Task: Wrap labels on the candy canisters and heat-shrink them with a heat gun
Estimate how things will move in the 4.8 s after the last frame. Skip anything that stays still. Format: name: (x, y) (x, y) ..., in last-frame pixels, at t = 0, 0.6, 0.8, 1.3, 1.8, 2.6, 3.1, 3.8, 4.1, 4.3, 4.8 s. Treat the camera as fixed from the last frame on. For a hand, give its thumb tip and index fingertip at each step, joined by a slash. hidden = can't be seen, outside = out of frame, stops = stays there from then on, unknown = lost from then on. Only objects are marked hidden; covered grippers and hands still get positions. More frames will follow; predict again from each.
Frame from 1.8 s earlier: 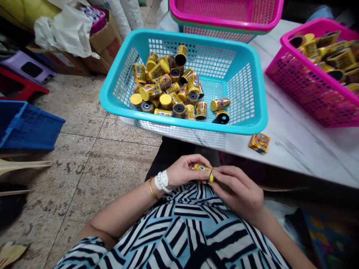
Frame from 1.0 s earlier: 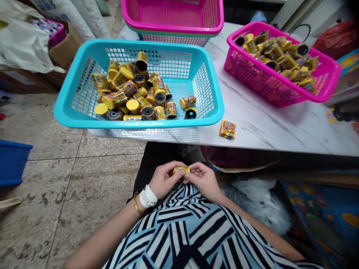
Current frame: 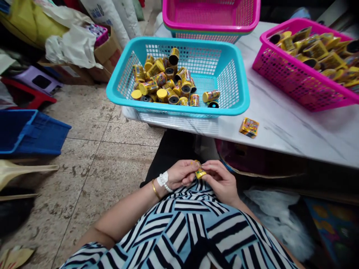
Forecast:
yellow labeled candy canister: (199, 171) (196, 166) (194, 167) (200, 82) (185, 96) stops
black candy canister: (213, 105) (213, 105) (213, 105) (213, 105) (207, 85) (276, 50) hidden hidden hidden (223, 78) (222, 173)
yellow canister lid: (211, 103) (211, 103) (211, 103) (211, 103) (211, 103) (211, 103) (211, 103) (211, 103) (212, 95) (212, 88) (208, 160)
left hand: (200, 164)/(199, 171) (199, 158)/(197, 167) (197, 157)/(195, 169) (193, 159)/(196, 165) (191, 157)/(192, 160) (198, 165)/(200, 161) (199, 166)/(200, 162) (202, 154)/(202, 156) (197, 153)/(196, 155) (195, 144)/(194, 148) (208, 157)/(206, 160)
right hand: (203, 175)/(203, 171) (201, 171)/(200, 167) (200, 170)/(196, 167) (232, 91)/(228, 51) (213, 90)/(205, 86) (252, 50)/(257, 52) unknown

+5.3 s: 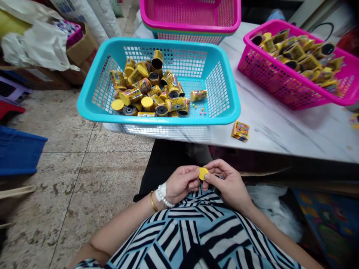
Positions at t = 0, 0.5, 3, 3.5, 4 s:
yellow canister lid: (203, 173) (196, 172) (264, 120) stops
left hand: (203, 169)/(204, 180) (197, 166)/(196, 176) (213, 173)/(211, 171) (209, 168)/(208, 166) (213, 166)/(213, 166)
right hand: (202, 175)/(205, 170) (197, 177)/(195, 170) unknown

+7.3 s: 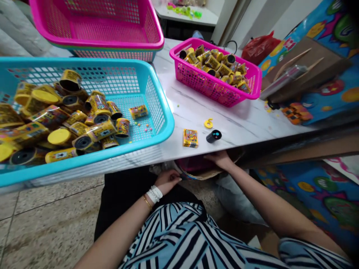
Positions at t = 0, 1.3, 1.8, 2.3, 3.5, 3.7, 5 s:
black candy canister: hidden hidden (207, 162) (208, 173) hidden hidden (199, 178)
left hand: (181, 179)/(180, 178) (179, 176)/(178, 179) (182, 177)/(181, 178) (190, 189)/(189, 180) (170, 166)/(171, 156) (170, 165)/(170, 156) (193, 184)/(200, 170)

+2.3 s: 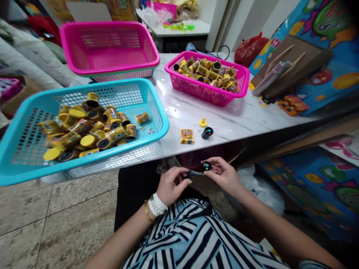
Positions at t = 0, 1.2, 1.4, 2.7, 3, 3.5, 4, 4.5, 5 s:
yellow canister lid: (203, 123) (203, 123) (203, 123) (203, 123) (203, 123) (203, 123) (195, 137) (173, 153) (172, 152)
black candy canister: (206, 166) hidden hidden (194, 166) (181, 163) (167, 148) (170, 152) (167, 156) (166, 156)
left hand: (190, 180)/(189, 173) (170, 159)/(170, 152) (170, 159)/(170, 151) (189, 172)/(193, 159) (181, 173)/(185, 155) (173, 152)/(169, 143) (177, 158)/(171, 147) (175, 157)/(173, 152) (174, 159)/(173, 152)
right hand: (205, 173)/(206, 164) (215, 153)/(217, 154) (214, 153)/(215, 154) (195, 172)/(194, 160) (186, 168)/(181, 158) (204, 120)/(201, 114) (193, 129)/(192, 123) (170, 148)/(172, 150) (170, 148)/(173, 150)

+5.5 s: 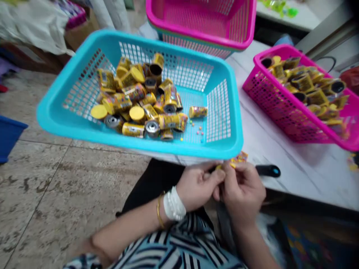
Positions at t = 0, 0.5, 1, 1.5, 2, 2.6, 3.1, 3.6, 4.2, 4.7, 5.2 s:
yellow canister lid: (220, 170) (221, 172) (216, 171) (216, 167) (287, 162) (287, 148) (295, 151) stops
black candy canister: (215, 175) (215, 176) (210, 175) (238, 168) (273, 160) (277, 149) (285, 154) stops
yellow printed label sleeve: (240, 158) (240, 158) (240, 158) (240, 158) (240, 158) (241, 157) (242, 202) (218, 195) (216, 193) (207, 191) (204, 190)
left hand: (227, 173)/(229, 167) (224, 184)/(223, 168) (216, 177)/(220, 163) (211, 174)/(211, 161) (218, 179)/(218, 164) (238, 166)/(233, 168) (231, 212)/(253, 216) (223, 205)/(216, 205) (214, 203)/(210, 206) (207, 198)/(206, 193) (203, 194)/(201, 191)
right hand: (226, 167)/(227, 175) (225, 166)/(224, 173) (218, 167)/(218, 165) (214, 169)/(216, 167) (276, 167)/(286, 156) (276, 148)/(281, 145) (249, 198)/(232, 197) (223, 197)/(218, 192) (221, 193)/(214, 201) (207, 199)/(205, 200) (210, 195)/(208, 202)

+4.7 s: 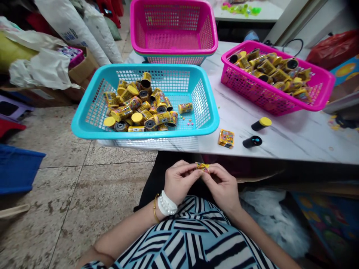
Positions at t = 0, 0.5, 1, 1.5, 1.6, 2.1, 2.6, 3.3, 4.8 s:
yellow canister lid: (265, 122) (265, 122) (265, 122) (264, 122) (263, 121) (262, 121) (252, 162) (231, 167) (232, 176)
black candy canister: (258, 126) (258, 126) (258, 126) (257, 126) (256, 125) (255, 126) (240, 163) (222, 165) (227, 174)
yellow printed label sleeve: (203, 167) (200, 167) (199, 167) (210, 161) (210, 159) (216, 161) (212, 165) (209, 163) (212, 169)
left hand: (202, 171)/(201, 168) (199, 168)/(198, 168) (200, 165)/(198, 168) (210, 159)/(206, 160) (211, 159)/(208, 159) (210, 162)/(213, 160) (210, 164)/(210, 162) (209, 160)/(208, 161) (221, 179)/(222, 169)
right hand: (202, 172)/(202, 174) (205, 170)/(206, 176) (268, 134)/(267, 125) (262, 127)/(260, 118) (262, 125)/(259, 118) (259, 127)/(258, 115) (250, 168)/(249, 150) (223, 169)/(227, 160) (227, 180)/(226, 170)

